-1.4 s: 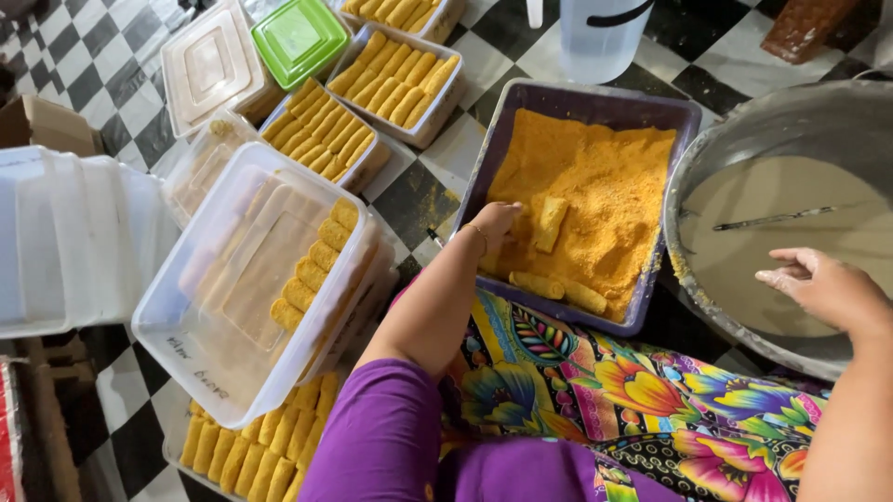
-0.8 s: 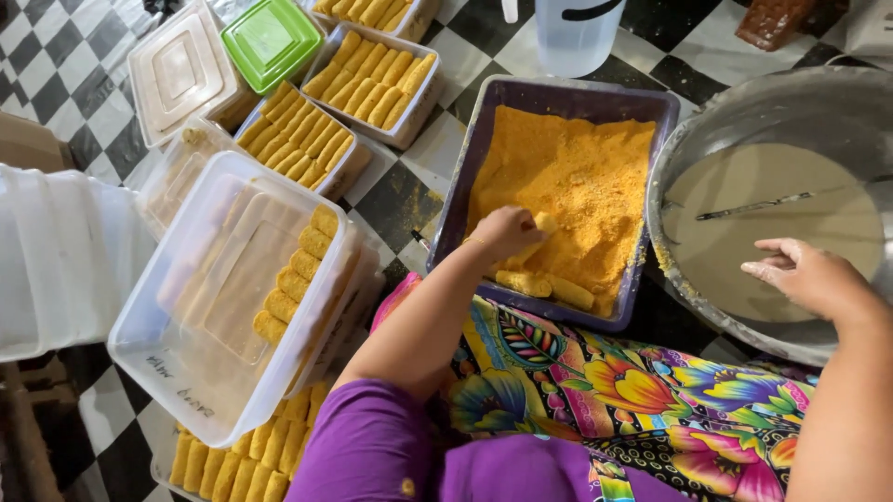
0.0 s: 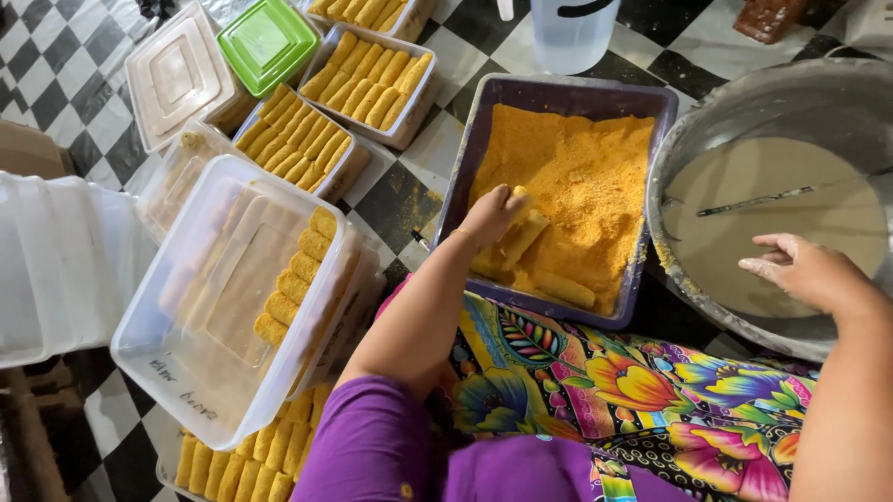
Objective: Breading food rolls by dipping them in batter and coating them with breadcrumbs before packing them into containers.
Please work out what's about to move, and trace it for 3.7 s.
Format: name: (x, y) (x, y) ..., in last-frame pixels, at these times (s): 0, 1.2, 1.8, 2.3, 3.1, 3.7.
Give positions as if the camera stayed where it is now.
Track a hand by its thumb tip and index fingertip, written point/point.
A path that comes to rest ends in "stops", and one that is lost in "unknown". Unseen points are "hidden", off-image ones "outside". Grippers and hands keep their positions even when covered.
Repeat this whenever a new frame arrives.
breaded roll: (516, 204) (482, 192) (250, 330) (276, 360) (261, 366) (261, 366)
breaded roll: (523, 237) (474, 207) (265, 358) (283, 347) (272, 344) (272, 344)
left hand: (526, 206)/(520, 210) (486, 214)/(474, 184) (272, 326)/(258, 329) (295, 362)/(285, 347) (507, 258)/(505, 260) (564, 258)/(569, 259)

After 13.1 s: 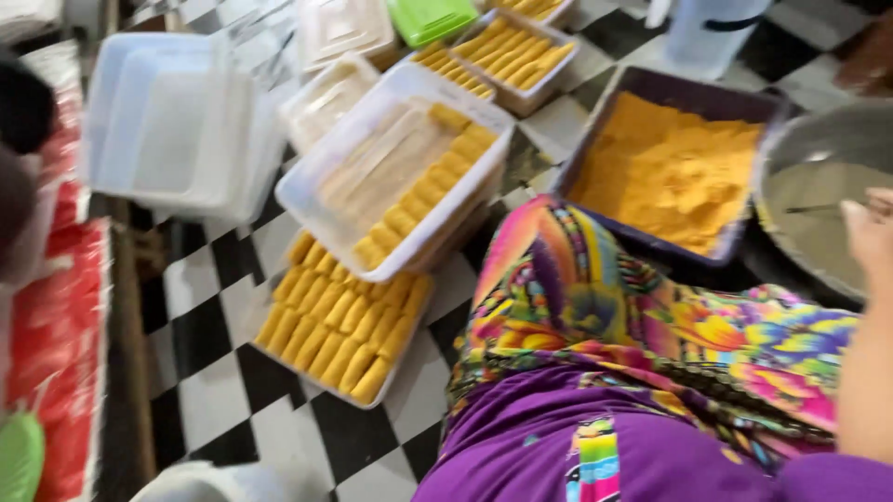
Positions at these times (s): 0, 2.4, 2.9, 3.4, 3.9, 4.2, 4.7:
purple plastic sieve: hidden (683, 156) (697, 156) (686, 151) (684, 156) (695, 156) (706, 145)
breaded roll: hidden hidden (647, 199) (636, 201) (628, 203) (638, 176) (458, 103)

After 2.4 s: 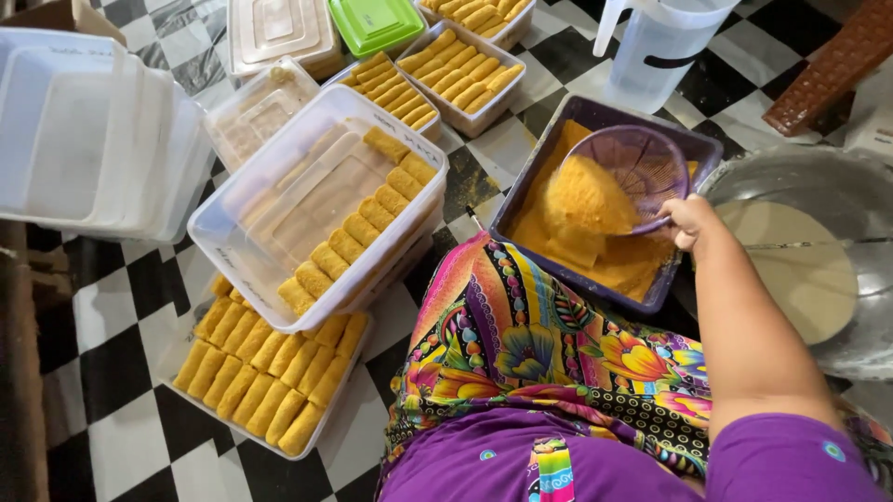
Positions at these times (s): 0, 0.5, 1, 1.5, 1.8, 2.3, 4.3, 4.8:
purple plastic sieve: (628, 179) (640, 180) (629, 175) (628, 179) (638, 181) (648, 172) (631, 179) (618, 189)
translucent white bucket: outside outside outside outside outside outside outside (88, 416)
breaded roll: hidden (586, 239) (579, 234) (574, 230) (580, 208) (390, 130) (358, 123) (358, 123)
left hand: (94, 420)/(65, 414) (524, 248)/(530, 250) (569, 255)/(572, 249) (566, 247)/(575, 228) (573, 226)/(575, 198) (389, 128)/(367, 116) unknown
right hand: (660, 213)/(669, 193) (665, 217)/(672, 206) (654, 213)/(661, 202) (659, 221)/(663, 211) (664, 217)/(664, 217) (666, 216)/(666, 207) (664, 216)/(661, 218) (662, 214)/(654, 213)

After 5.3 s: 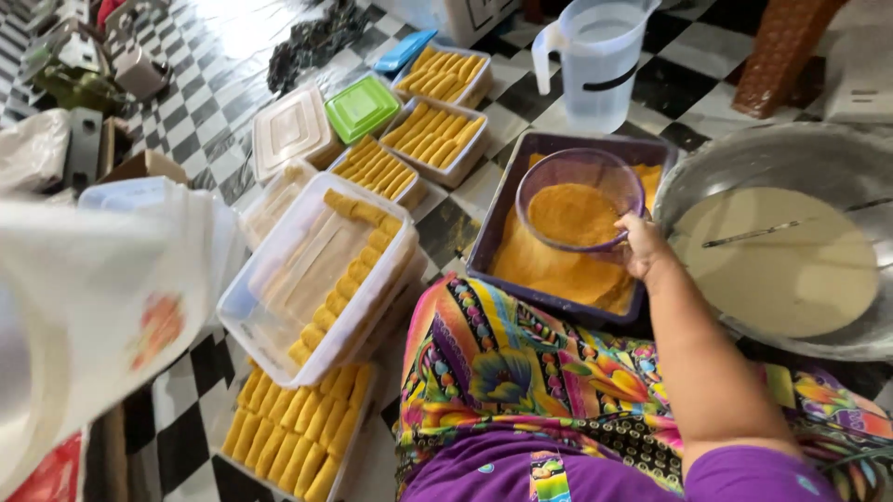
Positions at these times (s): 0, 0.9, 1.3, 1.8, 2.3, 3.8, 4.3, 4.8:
purple plastic sieve: (580, 201) (586, 196) (594, 193) (585, 209) (605, 179) (590, 145) (415, 146) (516, 117)
translucent white bucket: (91, 328) (435, 115) (443, 116) (430, 120) (411, 145) (420, 179) (423, 181) (430, 189)
left hand: (107, 330)/(65, 312) (425, 184)/(415, 191) (425, 187)/(417, 190) (420, 182)/(414, 191) (416, 201)/(413, 205) (434, 214)/(429, 240) (466, 224)/(454, 243) (453, 259)/(453, 252)
right hand: (616, 223)/(617, 219) (618, 214)/(619, 219) (624, 213)/(627, 215) (629, 209)/(630, 194) (644, 200)/(635, 198) (627, 164)/(627, 167) (465, 156)/(429, 121) (570, 150)/(568, 117)

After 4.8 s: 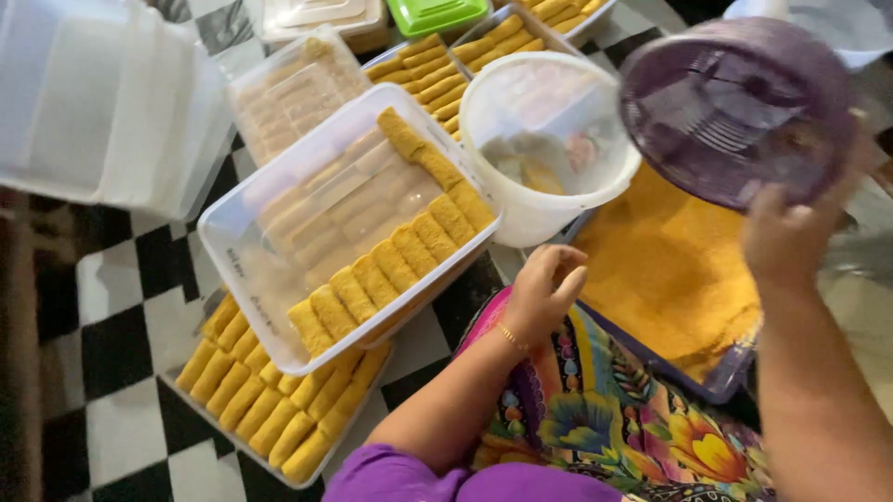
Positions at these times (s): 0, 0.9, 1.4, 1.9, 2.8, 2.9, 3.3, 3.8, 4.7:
purple plastic sieve: (735, 114) (749, 277) (783, 283) (790, 288) (790, 300) (775, 285) (809, 238) (771, 226) (740, 290)
left hand: (576, 275)/(575, 263) (480, 324)/(480, 316) (485, 260)/(480, 250) (465, 275)/(457, 266) (421, 302)/(414, 298) (432, 307)/(419, 293) (673, 260)/(658, 241) (634, 261)/(630, 235) (608, 291)/(597, 273)
right hand: (786, 192)/(829, 154) (795, 331)/(778, 323) (810, 353)/(847, 331) (809, 358)/(848, 331) (807, 362)/(834, 349) (804, 348)/(812, 350) (850, 298)/outside (809, 262)/(800, 211) (771, 345)/(790, 277)

